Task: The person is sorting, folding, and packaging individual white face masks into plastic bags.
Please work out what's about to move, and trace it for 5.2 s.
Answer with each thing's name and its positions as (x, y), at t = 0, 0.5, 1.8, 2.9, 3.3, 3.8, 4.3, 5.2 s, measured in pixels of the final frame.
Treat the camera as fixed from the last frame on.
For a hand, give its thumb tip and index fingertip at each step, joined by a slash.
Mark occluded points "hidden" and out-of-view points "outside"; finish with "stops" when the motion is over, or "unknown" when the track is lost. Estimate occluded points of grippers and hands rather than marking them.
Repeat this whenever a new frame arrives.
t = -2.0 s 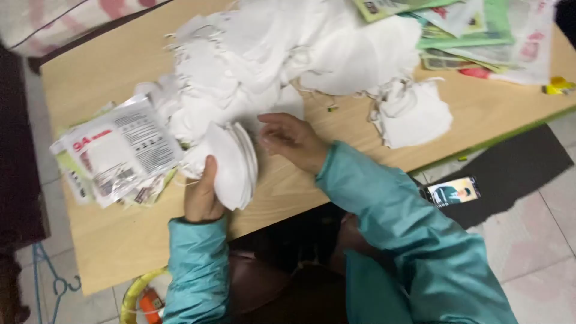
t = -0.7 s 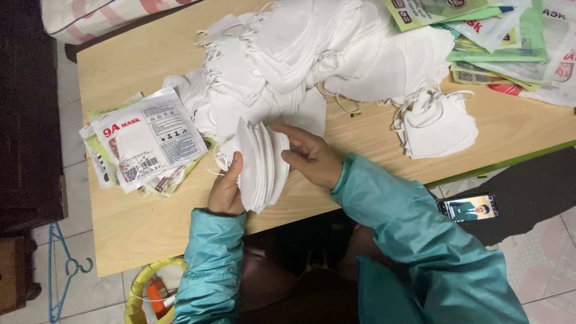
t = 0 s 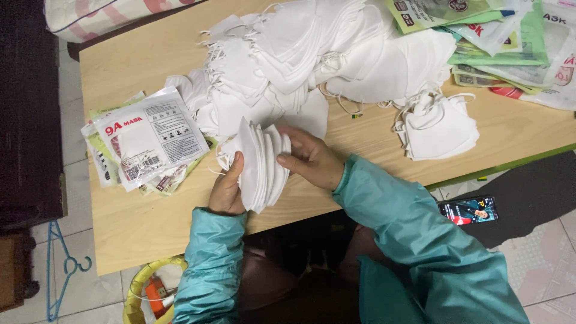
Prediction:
stack of white masks: (261, 165) (262, 165) (264, 166) (267, 168) (267, 168) (267, 168) (271, 174) (284, 181)
left hand: (243, 142)/(257, 136) (243, 143)/(256, 138) (244, 145)/(256, 140) (245, 149)/(257, 143) (246, 149)/(256, 143) (244, 147)/(252, 140) (267, 165)/(259, 170) (278, 179)/(270, 155)
right hand: (281, 156)/(276, 130) (283, 158)/(275, 131) (281, 157)/(272, 144) (283, 151)/(276, 123) (282, 157)/(274, 140) (284, 151)/(277, 128) (291, 169)/(286, 135) (293, 174)/(309, 141)

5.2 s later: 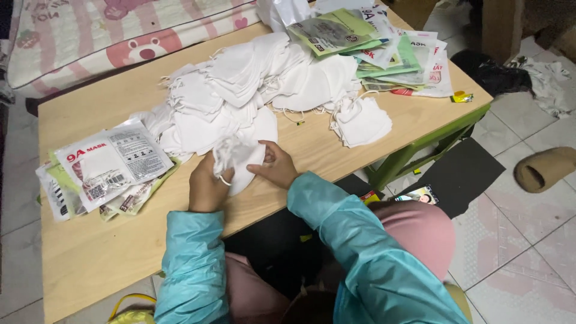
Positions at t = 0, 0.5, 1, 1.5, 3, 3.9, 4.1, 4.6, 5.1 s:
stack of white masks: (238, 162) (269, 142) (261, 131) (261, 131) (251, 148) (235, 183) (239, 183) (250, 214) (251, 209)
light green plastic mask bag: (331, 33) (331, 33) (331, 33) (339, 24) (194, 196) (188, 195) (183, 191) (197, 186) (201, 182)
left hand: (233, 167)/(224, 149) (269, 150)/(241, 131) (304, 97)/(297, 82) (334, 24)/(321, 37) (227, 227)/(220, 208) (229, 192)/(220, 187) (216, 190)/(212, 186) (224, 199)/(223, 190) (214, 197)/(213, 184)
right hand: (248, 169)/(259, 142) (265, 149)/(266, 137) (257, 159)/(262, 152) (269, 138)/(270, 129) (263, 147)/(263, 139) (245, 180)/(242, 167) (250, 175)/(253, 161) (250, 204)/(237, 202) (253, 197)/(236, 185)

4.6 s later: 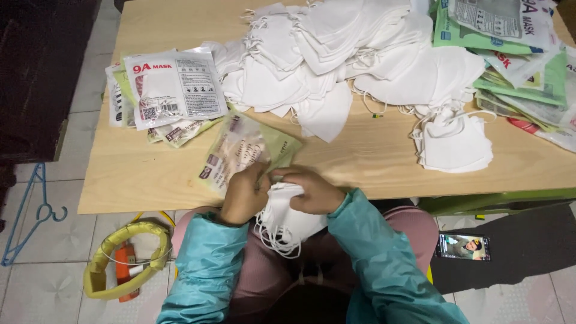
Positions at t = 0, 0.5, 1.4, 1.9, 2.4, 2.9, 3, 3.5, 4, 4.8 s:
stack of white masks: (290, 216) (292, 205) (284, 179) (273, 182) (265, 207) (110, 203) (116, 200) (131, 174) stops
light green plastic mask bag: (245, 153) (250, 151) (242, 157) (277, 168) (286, 205) (115, 193) (119, 191) (131, 167) stops
left hand: (266, 176)/(268, 166) (257, 173)/(261, 160) (268, 175)/(274, 160) (303, 211)/(313, 196) (253, 211)/(240, 181) (96, 216)/(96, 213) (99, 212)/(96, 220) (102, 197)/(46, 220) (289, 124)/(286, 112) (275, 113)/(291, 119)
right hand: (292, 197)/(279, 190) (296, 189)/(284, 167) (283, 169)/(286, 157) (293, 182)/(298, 189) (292, 192)/(290, 186) (300, 182)/(294, 171) (296, 183)/(291, 175) (314, 167)/(311, 162) (336, 116)/(352, 107) (326, 133)/(328, 124)

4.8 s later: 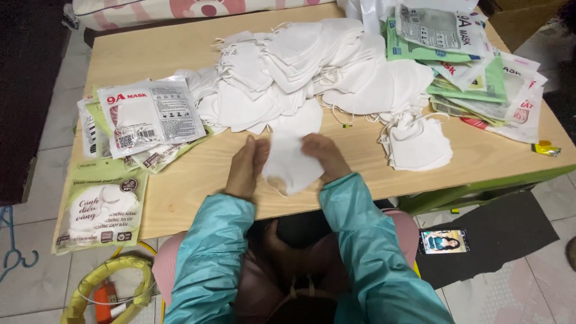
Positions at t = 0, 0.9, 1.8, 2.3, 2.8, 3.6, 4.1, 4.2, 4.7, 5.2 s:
stack of white masks: (292, 165) (282, 176) (284, 169) (283, 169) (286, 172) (285, 172) (284, 175) (283, 175) (284, 177) (291, 173)
small loose bunch of white masks: (299, 120) (298, 139) (324, 142) (330, 141) (325, 145) (321, 139) (318, 143) (318, 142) stops
left hand: (250, 135)/(267, 139) (263, 157)/(269, 151) (264, 160)/(273, 153) (262, 161)/(270, 154) (268, 155)/(276, 155) (271, 159)/(266, 140) (272, 164)/(277, 158) (272, 164)/(276, 158) (273, 162)/(275, 158) (280, 161)/(277, 148)
right hand: (301, 149)/(303, 140) (303, 140)/(309, 128) (344, 140)/(353, 140) (365, 138)/(370, 139) (347, 146)/(350, 147) (334, 154)/(361, 138) (338, 147)/(352, 136) (341, 144)/(352, 134) (310, 157)/(320, 144) (328, 150)/(341, 132)

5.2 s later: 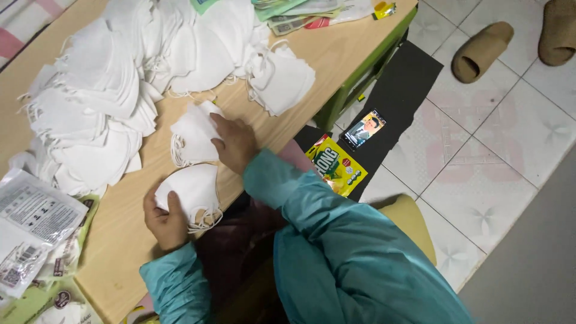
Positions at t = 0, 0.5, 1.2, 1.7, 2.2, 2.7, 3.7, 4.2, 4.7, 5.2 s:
stack of white masks: (191, 192) (187, 206) (192, 197) stops
left hand: (171, 190)/(156, 181) (137, 203)/(165, 194) (171, 196)/(167, 187) (159, 197)/(167, 190) (171, 194)/(165, 189) (173, 194)/(170, 188) (172, 196)/(170, 190) (171, 197)/(169, 191) (169, 194)/(171, 193) (166, 195)/(169, 193)
right hand: (213, 139)/(212, 113) (189, 170)/(182, 168) (211, 143)/(208, 112) (206, 143)/(204, 133) (208, 140)/(213, 110) (212, 140)/(217, 108) (211, 137)/(216, 110) (208, 131)/(206, 118) (193, 182)/(180, 162) (201, 157)/(196, 145)

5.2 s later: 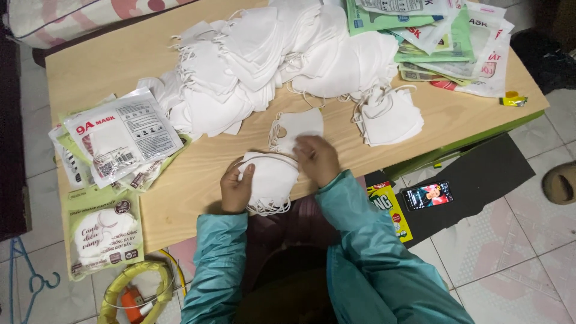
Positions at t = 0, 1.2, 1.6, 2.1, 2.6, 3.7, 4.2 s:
right hand: (295, 149)/(296, 137) (322, 123)/(324, 118) (274, 163)/(272, 156) (310, 141)/(324, 120) (315, 129)/(318, 124) (308, 144)/(319, 125) (317, 130)/(317, 122)

